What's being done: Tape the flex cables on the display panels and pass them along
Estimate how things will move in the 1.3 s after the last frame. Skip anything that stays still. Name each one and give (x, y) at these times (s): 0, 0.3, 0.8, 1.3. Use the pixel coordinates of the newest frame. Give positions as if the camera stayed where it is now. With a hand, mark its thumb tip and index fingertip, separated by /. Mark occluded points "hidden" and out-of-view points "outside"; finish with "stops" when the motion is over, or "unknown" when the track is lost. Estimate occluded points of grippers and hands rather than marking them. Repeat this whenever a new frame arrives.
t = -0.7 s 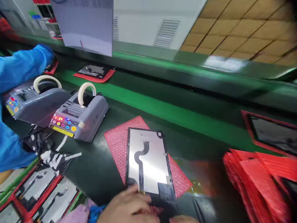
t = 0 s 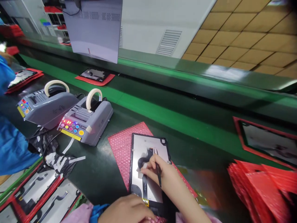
display panel with flex cable: (149, 172) (150, 169) (150, 170) (150, 103)
red bubble bag: (127, 152) (127, 152) (127, 151) (131, 108)
black tweezers: (158, 169) (154, 163) (173, 155) (197, 189)
left hand: (144, 215)/(151, 217) (136, 186)/(140, 173) (149, 210)/(157, 192) (163, 120)/(165, 109)
right hand: (143, 169)/(155, 170) (141, 163)/(151, 164) (161, 147)/(173, 151) (193, 180)/(191, 175)

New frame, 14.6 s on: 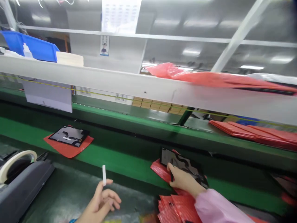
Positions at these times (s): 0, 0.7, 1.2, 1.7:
display panel with flex cable: (184, 167) (159, 154) (154, 159) (149, 152)
red bubble bag: (162, 170) (151, 153) (117, 172) (81, 204)
black tweezers: (172, 176) (166, 170) (168, 171) (162, 164)
white tape strip: (104, 175) (105, 162) (84, 155) (34, 203)
left hand: (111, 198)/(111, 183) (128, 189)/(117, 163) (106, 159)/(94, 151) (58, 215)/(44, 195)
right hand: (167, 177)/(168, 171) (148, 143)/(151, 139) (168, 171)/(166, 164) (167, 165)/(163, 163)

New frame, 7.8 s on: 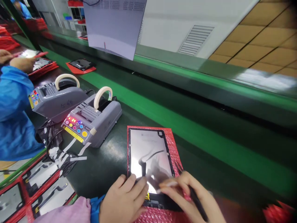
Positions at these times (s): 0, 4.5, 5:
display panel with flex cable: (149, 164) (139, 72) (139, 72)
black tweezers: (193, 194) (233, 212) (230, 218)
left hand: (149, 206)/(147, 185) (72, 154)/(91, 154) (79, 149)/(85, 164)
right hand: (165, 186)/(185, 201) (234, 202)/(215, 192) (204, 193)/(204, 196)

